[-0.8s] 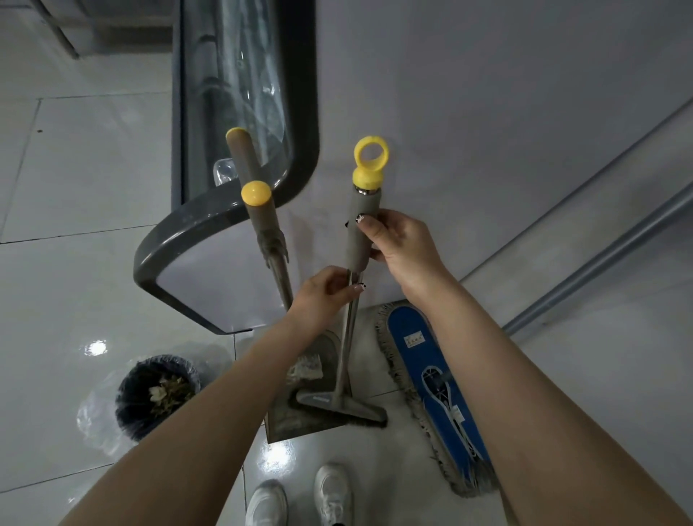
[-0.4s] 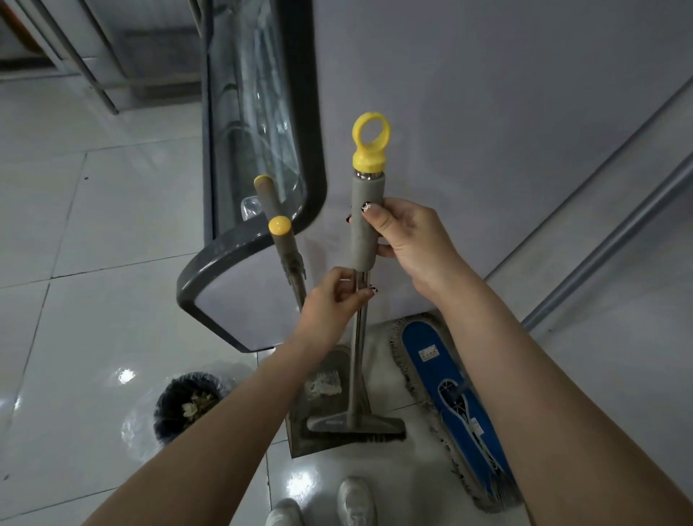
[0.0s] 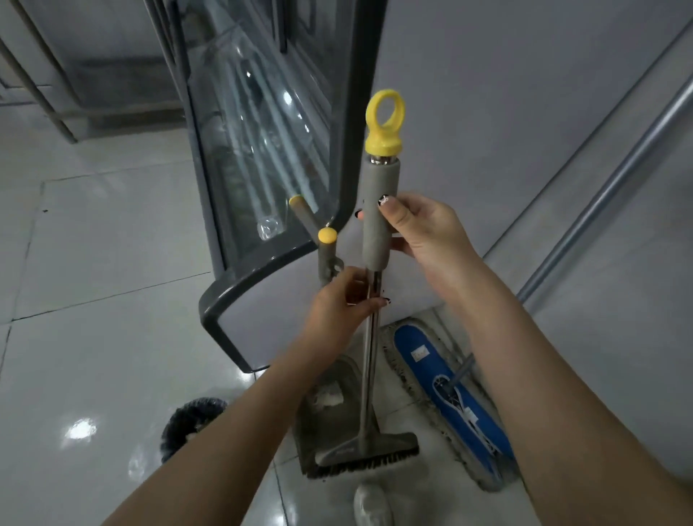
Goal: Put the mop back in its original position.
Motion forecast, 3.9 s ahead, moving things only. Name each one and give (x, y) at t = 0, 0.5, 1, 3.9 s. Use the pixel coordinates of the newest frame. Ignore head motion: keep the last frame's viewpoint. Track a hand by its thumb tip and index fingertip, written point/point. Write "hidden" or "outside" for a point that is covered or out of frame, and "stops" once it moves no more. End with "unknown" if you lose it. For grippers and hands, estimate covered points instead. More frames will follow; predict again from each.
grey broom with yellow hanging loop: (374, 293) (322, 294) (334, 273) (341, 265)
left hand: (382, 299)/(375, 279) (336, 311)/(333, 291) (321, 297)/(308, 260) (344, 287)/(336, 260)
right hand: (375, 203)/(365, 206) (323, 239)/(319, 227) (352, 228)/(342, 220) (331, 270)/(314, 236)

